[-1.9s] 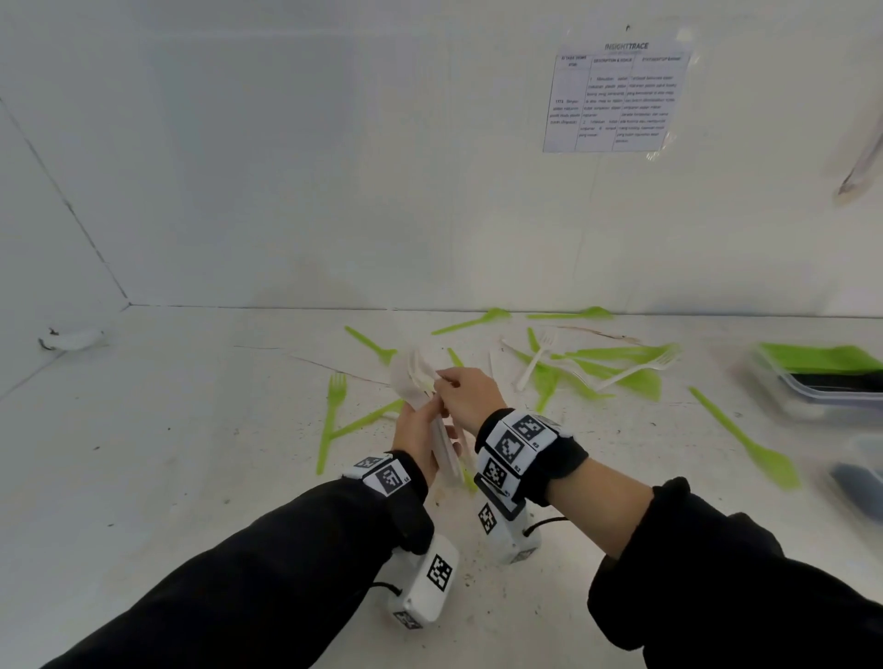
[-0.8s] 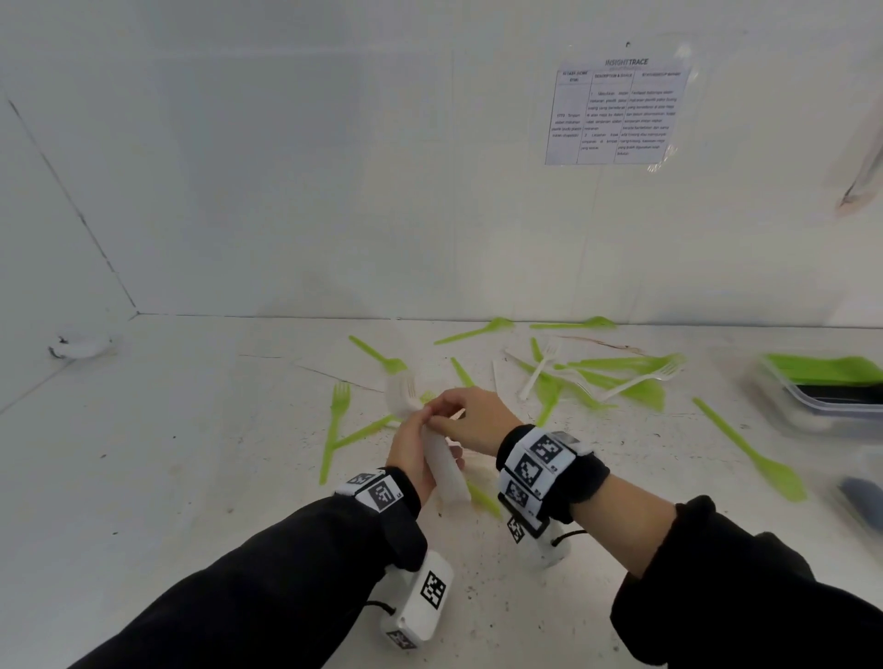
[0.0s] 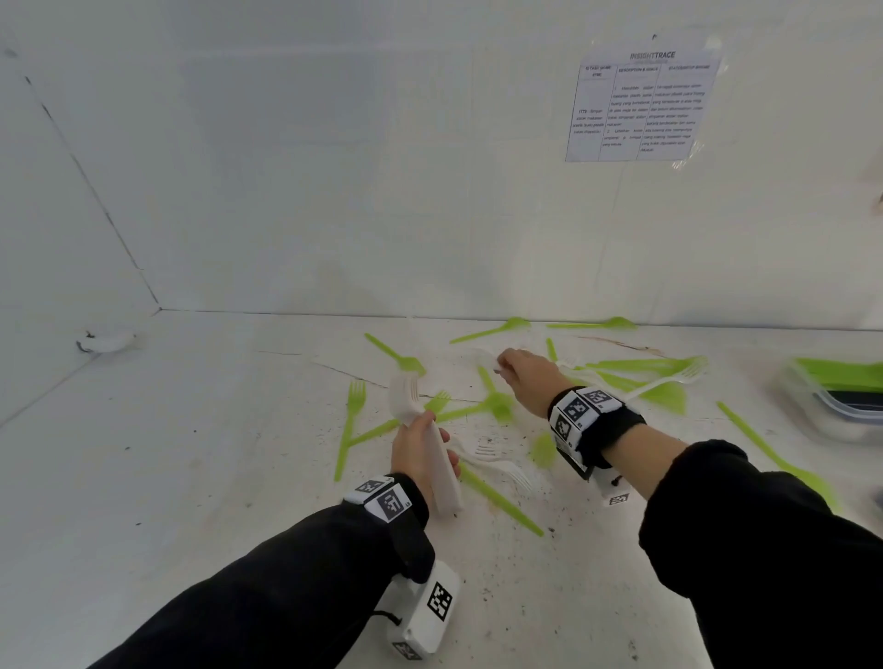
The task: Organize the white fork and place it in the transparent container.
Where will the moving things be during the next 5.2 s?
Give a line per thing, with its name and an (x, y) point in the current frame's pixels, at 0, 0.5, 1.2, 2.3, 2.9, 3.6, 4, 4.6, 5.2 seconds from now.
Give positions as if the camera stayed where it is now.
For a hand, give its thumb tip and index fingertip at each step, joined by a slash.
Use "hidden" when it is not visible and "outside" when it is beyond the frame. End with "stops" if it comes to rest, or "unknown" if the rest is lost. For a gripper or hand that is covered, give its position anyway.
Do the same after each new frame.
stack of white plastic forks: (430, 447) (431, 447) (430, 448) (436, 442) (447, 446) (456, 438) (460, 444) (466, 440) (472, 441)
white plastic fork: (493, 361) (453, 426) (494, 447) (459, 392) (463, 397) hidden hidden hidden hidden
white plastic fork: (502, 466) (502, 466) (508, 478) (476, 446) (485, 460) (495, 458) hidden hidden hidden
left hand: (434, 415)/(439, 430) (431, 414)/(439, 437) (430, 416)/(434, 427) (435, 413)/(446, 420) (448, 415)/(460, 413) (465, 422)/(461, 410) (467, 429)/(475, 410) (471, 408)/(478, 406) (473, 419)/(488, 413)
right hand: (502, 367)/(501, 366) (461, 442)/(461, 427) (508, 427)/(474, 436) (442, 406)/(450, 406) (447, 413)/(464, 424) (466, 406)/(458, 422) (457, 417)/(457, 413) (462, 401)/(462, 414) (469, 406)/(489, 412)

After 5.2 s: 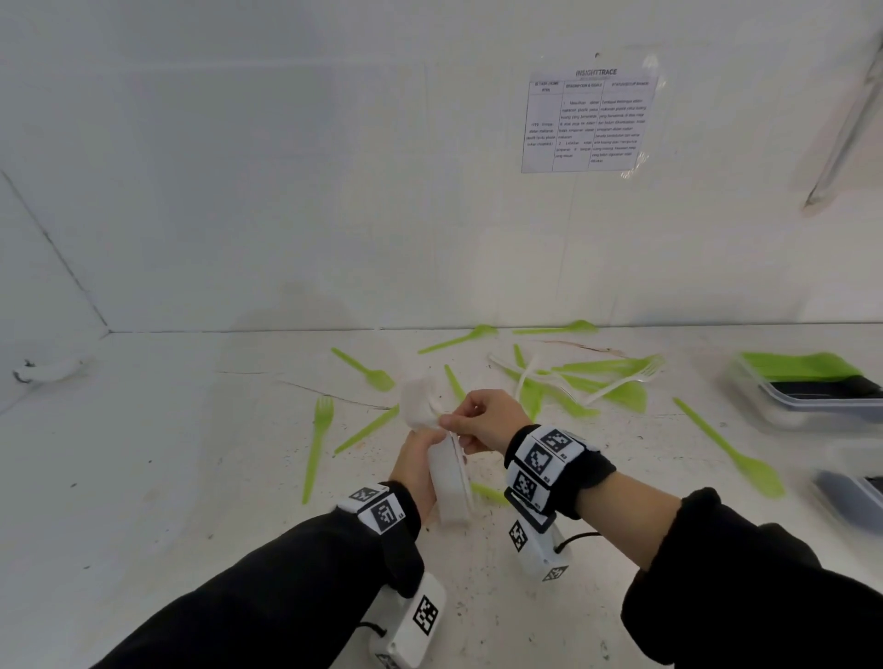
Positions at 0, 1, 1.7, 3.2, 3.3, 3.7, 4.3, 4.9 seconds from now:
stack of white plastic forks: (441, 452) (442, 436) (449, 438) (462, 466) (469, 469) (482, 463) (505, 462) (494, 470)
white plastic fork: (523, 378) hidden (513, 342) (487, 446) (488, 449) (518, 406) (534, 389) (531, 415)
left hand: (441, 430)/(457, 423) (452, 420)/(446, 416) (460, 421)/(457, 412) (481, 430)/(489, 445) (489, 438)/(494, 447) (510, 442)/(497, 443) (525, 435)/(519, 438) (494, 440)/(492, 441)
right hand: (437, 418)/(457, 423) (515, 379)/(519, 388) (539, 365)/(544, 361) (523, 412)/(505, 420) (511, 413)/(491, 411) (516, 417)/(498, 393) (505, 397)/(511, 408) (497, 434)/(499, 430)

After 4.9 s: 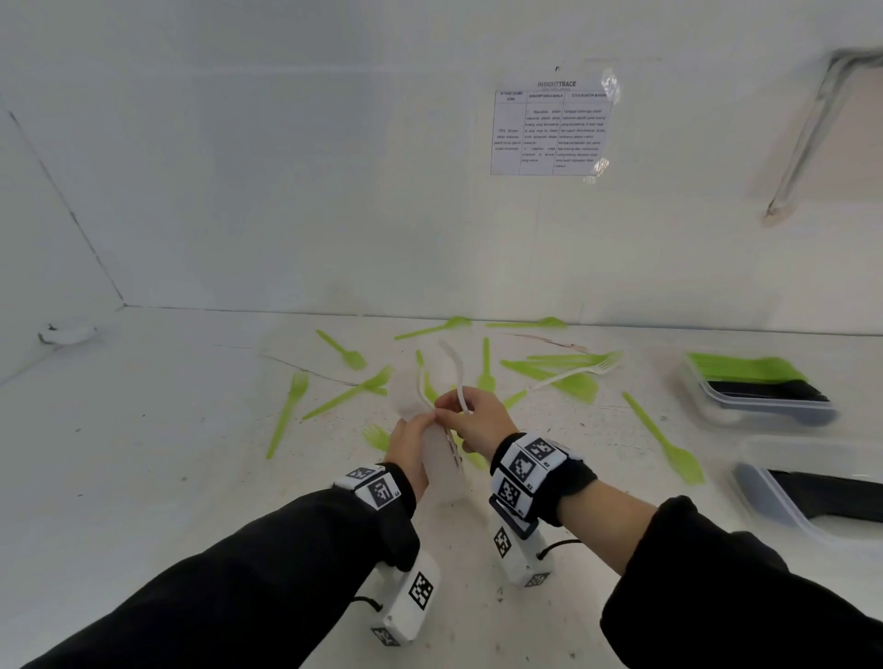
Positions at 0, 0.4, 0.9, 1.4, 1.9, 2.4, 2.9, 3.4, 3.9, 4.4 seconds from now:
stack of white plastic forks: (432, 439) (429, 452) (406, 439) (367, 449) (402, 449) (485, 434) (503, 449) (509, 449) (542, 470) (622, 462)
white plastic fork: (459, 389) (444, 386) (403, 409) hidden hidden hidden hidden hidden hidden hidden
white plastic fork: (573, 374) (573, 374) (573, 374) (573, 374) (573, 374) (564, 384) (554, 396) (543, 410) (568, 448) (638, 427)
left hand: (434, 413)/(437, 415) (434, 425)/(430, 420) (412, 418)/(412, 410) (388, 429)/(378, 426) (417, 436)/(419, 425) (503, 419)/(493, 415) (515, 427)/(503, 425) (513, 421)/(509, 415) (546, 450)/(539, 446) (628, 442)/(619, 434)
right hand: (435, 406)/(437, 403) (442, 398)/(423, 406) (414, 412)/(407, 409) (434, 461)/(449, 456) (413, 423)/(420, 406) (549, 379)/(541, 362) (567, 382)/(577, 387) (532, 419)/(537, 410) (563, 458)/(569, 445) (635, 439)/(654, 441)

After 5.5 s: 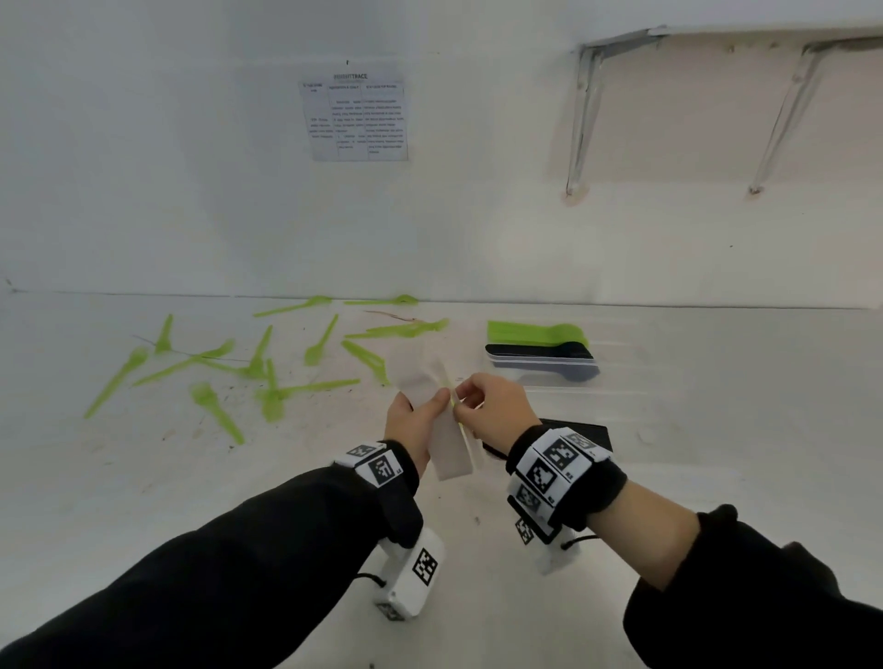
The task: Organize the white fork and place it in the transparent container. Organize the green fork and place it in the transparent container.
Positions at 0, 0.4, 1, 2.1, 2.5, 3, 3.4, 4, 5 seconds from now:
stack of white plastic forks: (441, 425) (465, 407) (485, 399) (540, 382) (563, 434) (554, 450) (548, 452) (546, 461) (538, 462)
white plastic fork: (461, 421) (482, 421) (515, 422) hidden hidden hidden hidden hidden hidden
left hand: (446, 394)/(440, 387) (477, 386)/(470, 382) (494, 381)/(486, 373) (507, 410)/(508, 375) (493, 418)/(477, 384) (513, 396)/(475, 382) (517, 485)/(469, 391) stops
right hand: (455, 402)/(452, 395) (480, 392)/(479, 388) (504, 377)/(504, 383) (543, 412)/(543, 383) (585, 455)/(560, 433) (588, 457)/(561, 446) (573, 460)/(551, 432) (550, 452)/(527, 437) (557, 476)/(528, 436)

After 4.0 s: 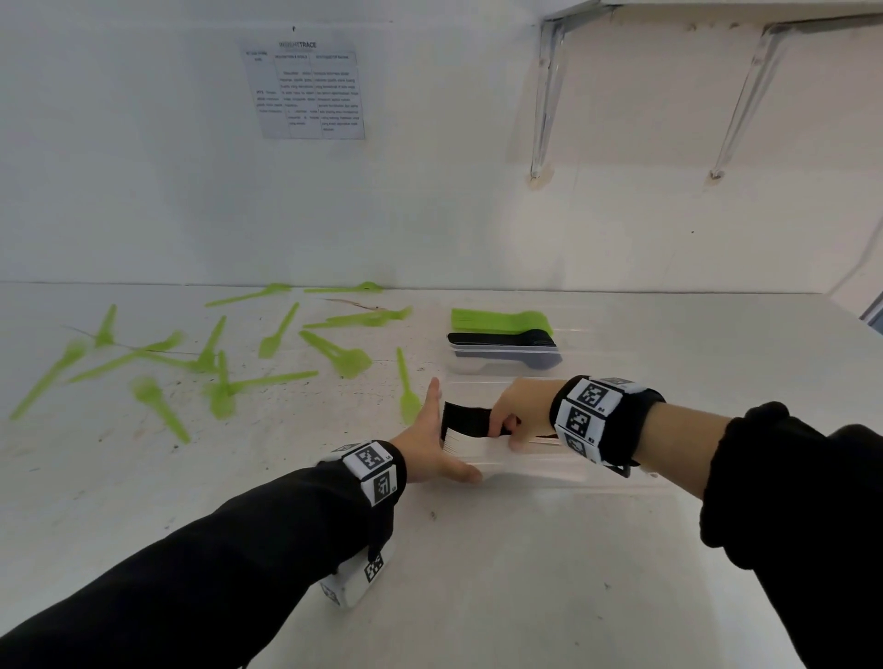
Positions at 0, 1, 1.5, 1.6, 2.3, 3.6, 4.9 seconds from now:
green plastic fork: (163, 410) (163, 410) (163, 410) (163, 410) (169, 425) (237, 384) hidden
green plastic fork: (407, 386) (407, 386) (407, 386) (407, 386) (375, 394) (329, 371) hidden
bunch of green plastic forks: (338, 356) (338, 356) (338, 356) (338, 356) (338, 356) (297, 367) (235, 377)
left hand: (478, 474)/(429, 380) (478, 474)/(428, 381) (438, 413)/(409, 379) (381, 398)/(373, 378) (159, 403)/(157, 404) (220, 387)/(235, 376) (164, 358)/(183, 368)
right hand: (508, 443)/(487, 428) (516, 467)/(489, 426) (440, 345)/(433, 353) (418, 330)/(404, 342) (390, 363)/(385, 372) (316, 353)/(314, 357) (246, 394)/(264, 366)

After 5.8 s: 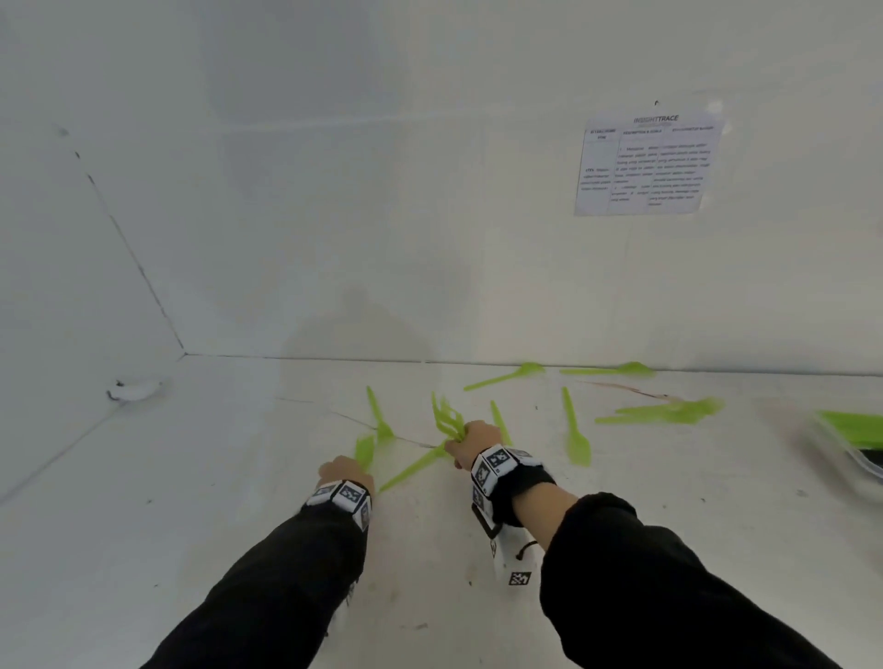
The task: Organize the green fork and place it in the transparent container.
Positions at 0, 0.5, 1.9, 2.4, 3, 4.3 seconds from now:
green plastic fork: (362, 458) (383, 433) (414, 479) (413, 477) (406, 479) (418, 493)
bunch of green plastic forks: (450, 421) (418, 428) (450, 423) (442, 435) (434, 447) (439, 451)
left hand: (360, 475)/(342, 471) (384, 443)/(374, 444) (420, 459)/(439, 466) (412, 460)/(429, 465) (405, 451)/(422, 451) (411, 463)/(433, 469)
right hand: (443, 442)/(458, 457) (413, 449)/(427, 460) (432, 432)/(437, 443) (426, 448)/(428, 461) (410, 460)/(427, 458) (410, 467)/(424, 473)

